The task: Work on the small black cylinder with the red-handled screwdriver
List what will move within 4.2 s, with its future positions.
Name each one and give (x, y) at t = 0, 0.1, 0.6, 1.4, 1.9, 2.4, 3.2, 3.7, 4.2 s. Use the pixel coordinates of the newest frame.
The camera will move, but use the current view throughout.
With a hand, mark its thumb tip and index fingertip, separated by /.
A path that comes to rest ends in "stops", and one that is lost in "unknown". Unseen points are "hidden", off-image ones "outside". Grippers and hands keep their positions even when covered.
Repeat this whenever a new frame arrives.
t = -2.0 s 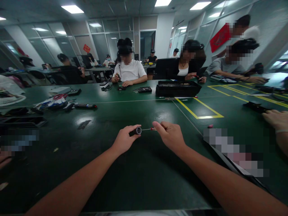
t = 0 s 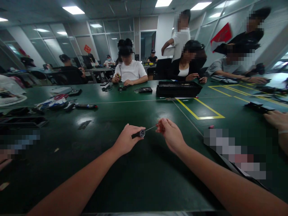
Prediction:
red-handled screwdriver: (157, 125) (158, 124) (155, 125) (151, 127) (151, 128) (153, 129) (154, 128) (156, 125) (158, 123)
small round metal insert: (142, 134) (141, 131) (140, 131) (137, 129) (138, 130) (138, 130) (139, 132) (142, 134) (148, 131)
right hand: (161, 118)/(158, 123) (163, 117)/(160, 122) (158, 120)/(155, 123) (151, 128)/(152, 129) (153, 129)/(151, 125) (152, 123)/(154, 133) (155, 123)/(153, 126) (159, 118)/(156, 123) (161, 118)/(158, 120)

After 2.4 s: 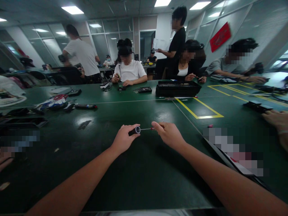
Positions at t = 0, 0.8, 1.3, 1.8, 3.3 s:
small black cylinder with silver rim: (135, 130) (136, 132) (138, 134) (135, 130) (125, 123)
red-handled screwdriver: (152, 128) (153, 128) (155, 125) (157, 123) (159, 119)
small round metal insert: (138, 130) (139, 131) (141, 134) (148, 131) hidden
left hand: (138, 134)/(140, 125) (139, 136)/(141, 127) (140, 135)/(143, 127) (139, 133)/(140, 125) (132, 121)/(133, 120)
right hand: (152, 123)/(154, 133) (154, 123)/(152, 126) (158, 118)/(156, 123) (161, 118)/(158, 120) (162, 116)/(159, 117)

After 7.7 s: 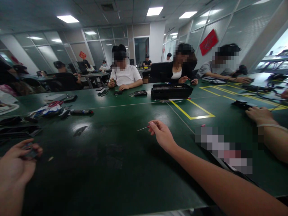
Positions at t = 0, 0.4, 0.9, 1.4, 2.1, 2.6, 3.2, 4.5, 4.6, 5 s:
small black cylinder with silver rim: (30, 152) (119, 125) (135, 134) stops
red-handled screwdriver: (149, 126) (151, 123) (152, 127) (149, 128) (146, 132) (148, 131) (148, 131) (147, 132) (147, 130) (154, 125)
left hand: (43, 147)/(44, 139) (122, 129)/(121, 119) (139, 138)/(140, 128) stops
right hand: (150, 122)/(148, 125) (151, 122)/(149, 122) (156, 123)/(152, 123) (152, 125)/(150, 126) (146, 133)/(144, 131) (152, 128)/(147, 125) (150, 129)/(147, 125) (149, 129)/(147, 126) (149, 129)/(148, 125) (157, 119)/(155, 123)

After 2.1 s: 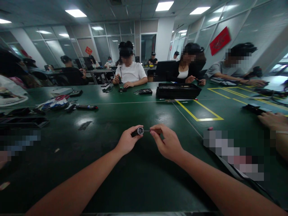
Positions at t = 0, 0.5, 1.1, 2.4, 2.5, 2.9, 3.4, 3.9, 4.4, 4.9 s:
small black cylinder with silver rim: (138, 131) (139, 132) (138, 132) (138, 133) (139, 133) (138, 133) (136, 128) (135, 144) (135, 147) (125, 135)
red-handled screwdriver: (152, 131) (154, 130) (154, 130) (153, 131) (153, 128) (160, 124) (160, 123) (159, 124) (159, 125) (157, 126)
small round metal insert: (140, 131) (141, 131) (141, 131) (141, 132) (141, 132) (142, 133) (141, 147) (141, 147) (140, 149) (133, 135)
left hand: (142, 135)/(143, 126) (142, 136)/(144, 127) (141, 136)/(144, 127) (142, 136)/(144, 127) (142, 136)/(144, 128) (141, 136)/(144, 127) (140, 131)/(140, 122) (142, 151)/(144, 143) (140, 155)/(143, 150) (136, 138)/(135, 135)
right hand: (152, 132)/(150, 130) (158, 127)/(153, 124) (157, 128)/(153, 123) (156, 128)/(153, 125) (156, 128)/(154, 124) (164, 118)/(161, 122) (165, 118)/(161, 120) (164, 118)/(160, 120) (162, 119)/(158, 122) (160, 119)/(157, 123)

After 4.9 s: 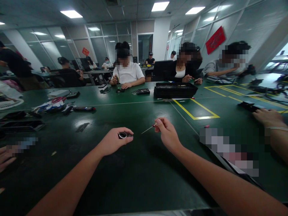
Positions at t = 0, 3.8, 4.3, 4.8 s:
small black cylinder with silver rim: (122, 136) (39, 142) (113, 121) (139, 130)
small round metal insert: (130, 136) hidden hidden (141, 130)
left hand: (133, 139)/(133, 135) (50, 134)/(49, 131) (120, 125)/(117, 117) (143, 136)/(144, 125)
right hand: (157, 119)/(154, 123) (153, 121)/(151, 124) stops

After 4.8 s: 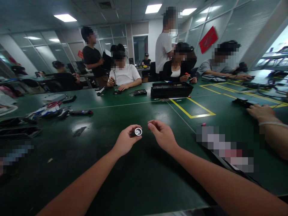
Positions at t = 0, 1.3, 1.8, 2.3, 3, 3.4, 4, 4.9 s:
red-handled screwdriver: (149, 125) (149, 127) (148, 129) (146, 133) (147, 131) (148, 132) (146, 132) (149, 126)
right hand: (149, 124)/(147, 125) (150, 125)/(149, 124) (150, 128)/(148, 125) (146, 132)/(156, 139) (149, 129)/(145, 128) (151, 129)/(146, 127) (149, 129)/(146, 130) (153, 123)/(151, 123)

